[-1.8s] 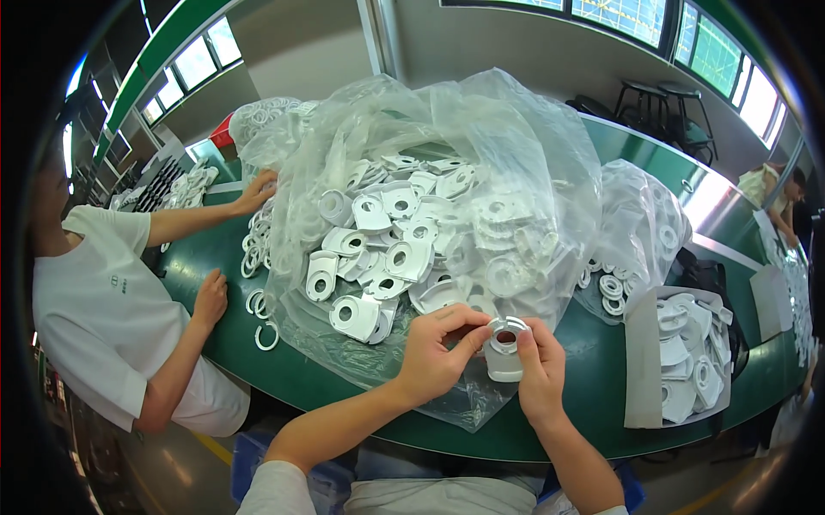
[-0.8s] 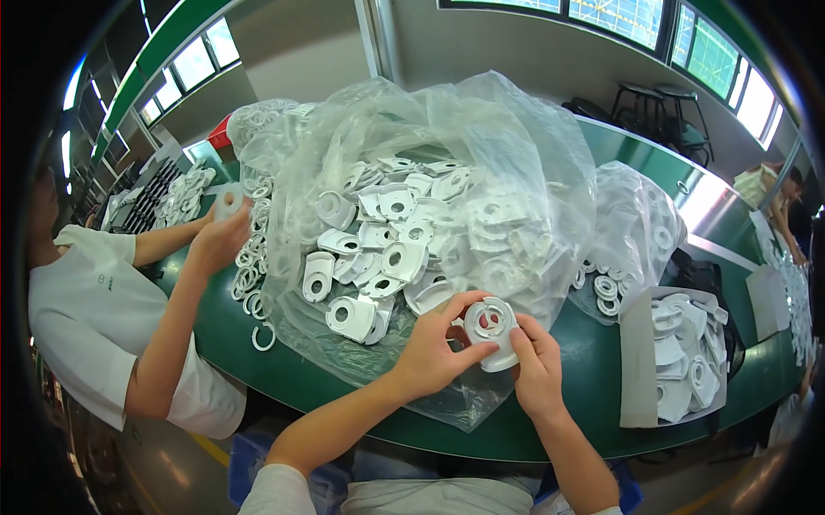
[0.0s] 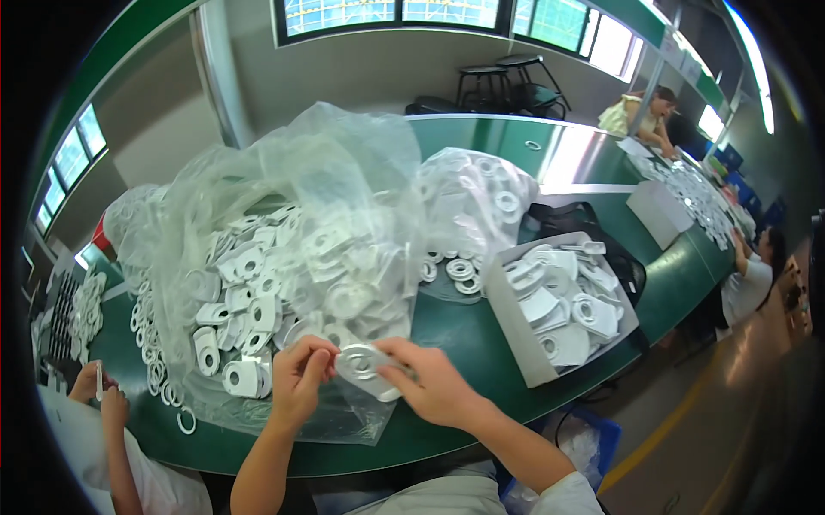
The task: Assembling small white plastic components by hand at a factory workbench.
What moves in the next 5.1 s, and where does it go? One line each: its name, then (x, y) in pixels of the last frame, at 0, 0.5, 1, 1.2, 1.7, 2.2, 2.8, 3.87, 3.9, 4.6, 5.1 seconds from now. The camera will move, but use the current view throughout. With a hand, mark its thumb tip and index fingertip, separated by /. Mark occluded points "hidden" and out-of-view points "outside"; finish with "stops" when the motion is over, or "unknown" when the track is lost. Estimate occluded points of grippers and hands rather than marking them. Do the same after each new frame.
white plastic plate with round hole: (369, 371) (586, 314) (595, 327) (584, 338) (595, 290) (566, 284) stops
white plastic plate with round hole: hidden hidden hidden hidden hidden hidden hidden (302, 330) (294, 328) (340, 355) (352, 359)
white plastic split ring: (187, 421) (187, 421) (187, 421) (187, 421) (187, 421) (187, 421) (222, 411) (300, 370) (293, 368) (309, 368) (316, 374)
small white round insert: hidden hidden hidden hidden hidden hidden hidden (455, 271) (453, 271) (332, 341) (345, 345)
left hand: (331, 354)/(333, 358) (365, 383)/(365, 378) (366, 381)/(364, 378) (365, 382)/(363, 379) (368, 382)/(368, 378) (248, 428)/(243, 425) (211, 415)/(207, 410) (304, 360)/(301, 351) (298, 355)/(294, 347) (319, 334)/(319, 338) (331, 348)/(334, 333)
right hand: (385, 368)/(377, 347) (599, 305)/(591, 293) (606, 323)/(601, 314) (598, 334)/(593, 321) (603, 282)/(602, 271) (606, 285)/(600, 274) (343, 361)/(336, 347) (458, 270)/(462, 266) (461, 267)/(463, 263) (356, 352)/(339, 343) (352, 355)/(342, 328)

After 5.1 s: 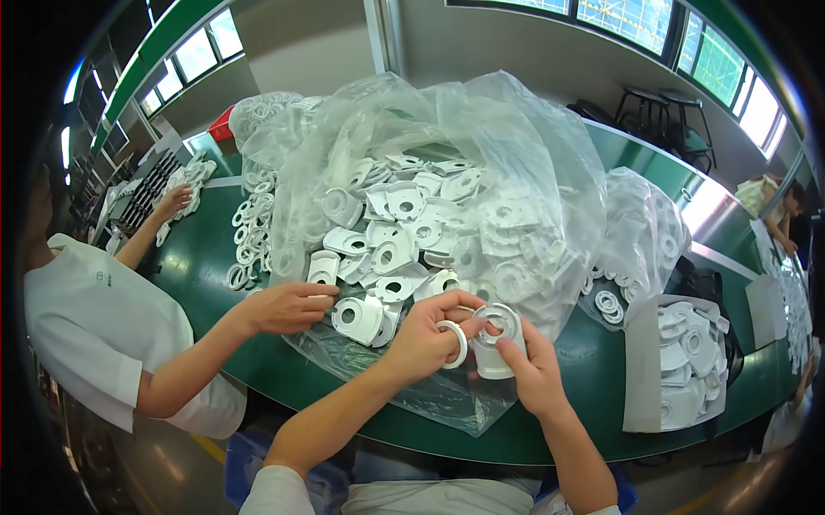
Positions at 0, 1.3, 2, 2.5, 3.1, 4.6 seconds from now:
white plastic plate with round hole: (496, 342) (502, 338) (504, 337) (503, 338) (510, 334) (478, 356)
white plastic split ring: (451, 344) (440, 364) (449, 346) (441, 356) (446, 355) (474, 337)
small white round insert: (495, 326) (501, 321) (502, 322) (502, 321) (509, 316) (475, 341)
left hand: (481, 324)/(486, 309) (436, 354)/(435, 343) (437, 344)/(444, 334) (461, 326)/(459, 328) (431, 373)/(455, 361) (474, 327)/(482, 311)
right hand: (500, 339)/(497, 307) (517, 320)/(493, 312) (530, 312)/(494, 314) (526, 315)/(493, 313) (534, 311)/(500, 310) (479, 354)/(465, 326)

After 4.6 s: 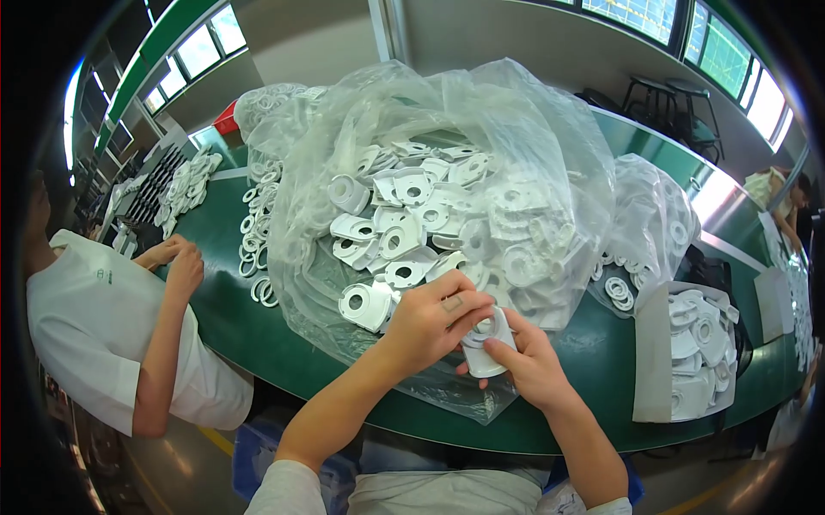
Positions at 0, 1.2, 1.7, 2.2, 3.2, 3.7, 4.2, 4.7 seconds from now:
white plastic plate with round hole: (486, 342) (504, 329) (506, 331) (509, 333) (497, 347) (496, 337) (500, 330) (501, 332)
white plastic split ring: (482, 322) (505, 311) (505, 311) (508, 316) (496, 330) (495, 318) (503, 316) (503, 319)
small white round insert: (483, 327) (503, 315) (503, 315) (506, 320) (493, 335) (493, 321) (502, 317) (502, 320)
left hand: (482, 312)/(490, 296) (482, 308)/(487, 310) (482, 308)/(491, 304) (484, 314)/(490, 309) (486, 321)/(490, 317) (490, 315)/(497, 304) (491, 340)/(510, 295) (491, 344)/(510, 295)
right hand: (487, 340)/(473, 312) (501, 336)/(498, 303) (508, 339)/(499, 300) (512, 338)/(503, 307) (509, 326)/(494, 337) (512, 322)/(493, 321) (503, 344)/(501, 299) (499, 340)/(501, 303)

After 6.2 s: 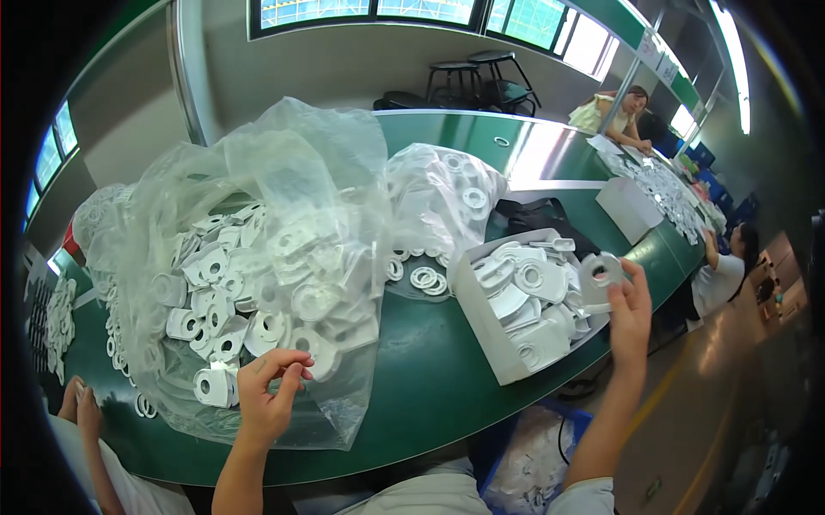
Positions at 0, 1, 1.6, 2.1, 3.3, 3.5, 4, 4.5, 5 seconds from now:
white plastic plate with round hole: (599, 282) (586, 313) hidden hidden hidden hidden hidden hidden hidden
white plastic plate with round hole: hidden hidden (271, 330) (269, 330) (314, 358) (314, 360) (333, 362) (330, 374) (328, 376)
small white round insert: hidden hidden (426, 276) (426, 280) (303, 341) (304, 348) (320, 352) (316, 367) (313, 368)
left hand: (293, 365)/(304, 358) (279, 357)/(289, 352) (244, 330)/(249, 319) (279, 348)/(269, 329) (301, 343)/(309, 330) (308, 348)/(313, 333) (284, 379)/(277, 366) (162, 415)/(156, 409) (153, 413)/(150, 413)
right hand: (607, 284)/(609, 260) (586, 302)/(583, 292) (570, 336)/(570, 320) (425, 285)/(426, 270) (324, 355)/(315, 313) (320, 355)/(307, 327) (331, 354)/(315, 337) (326, 367)/(311, 358) (324, 369)/(309, 360)

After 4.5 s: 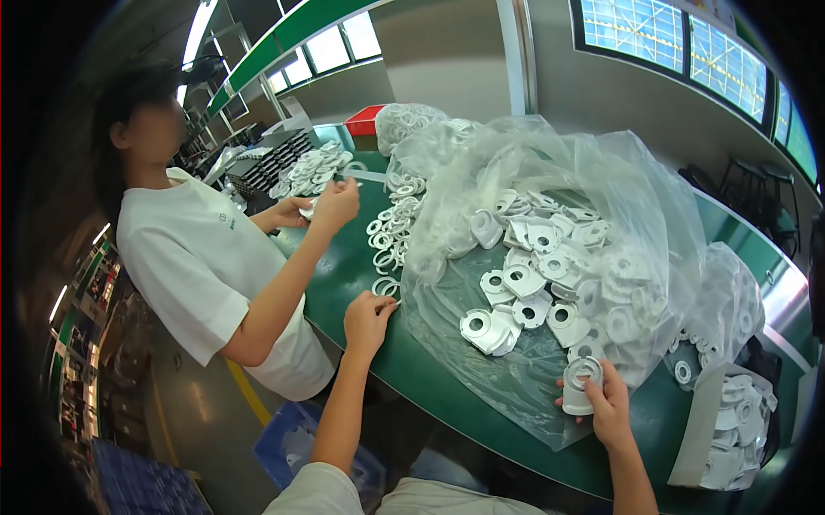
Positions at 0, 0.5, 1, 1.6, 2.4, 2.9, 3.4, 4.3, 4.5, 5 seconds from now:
white plastic plate with round hole: (581, 386) (579, 386) (572, 388) (587, 380) (591, 376) (591, 376) (596, 378) stops
small white round insert: (584, 375) (581, 373) (578, 374) (593, 363) (599, 362) (599, 363) stops
white plastic split ring: (385, 288) (388, 294) (465, 311) (598, 340) (602, 358) stops
left hand: (390, 307)/(389, 298) (389, 301)/(387, 298) (440, 305)/(444, 294) (578, 330)/(582, 323) (585, 351)/(587, 345) (588, 355)/(594, 341) (587, 359)/(602, 344) (591, 357)/(597, 351) (589, 357)/(596, 348) (594, 385)/(607, 355)
right hand: (589, 380)/(580, 365) (586, 380)/(577, 365) (581, 381)/(570, 364) (600, 371)/(588, 352) (592, 379)/(594, 346) (592, 381)/(594, 347) (596, 381)/(598, 349) (598, 384)/(600, 358) stops

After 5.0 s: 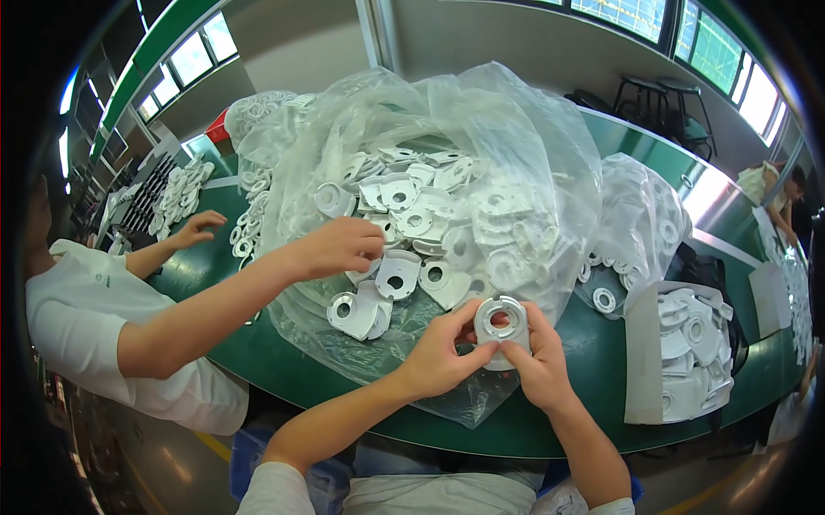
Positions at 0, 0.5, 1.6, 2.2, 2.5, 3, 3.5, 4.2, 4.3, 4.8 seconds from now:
white plastic plate with round hole: (501, 332) (504, 336) (504, 350) (504, 349) (501, 330) (504, 339) (513, 329) (714, 372) (705, 356) (705, 356)
small white round insert: (500, 321) (497, 332) (496, 342) (494, 339) (491, 318) (492, 326) (496, 319) (698, 363) (692, 357) hidden
white plastic split ring: (500, 318) (500, 329) (499, 336) (496, 335) (491, 316) (491, 324) (497, 317) (698, 363) (692, 357) hidden
left hand: (496, 345)/(502, 308) (484, 328)/(493, 314) (488, 333)/(493, 324) (486, 331)/(489, 320) (488, 330)/(493, 296) (478, 324)/(492, 298) (474, 319)/(492, 296) (478, 338)/(494, 333) (470, 334)/(486, 328) (446, 311)/(456, 294)
right hand: (503, 345)/(499, 310) (499, 344)/(494, 329) (507, 333)/(499, 340) (503, 347)/(500, 336) (503, 351)/(495, 311) (507, 353)/(494, 323) (507, 341)/(504, 318) (719, 367)/(722, 356) (710, 362)/(715, 348) (680, 384)/(679, 366)

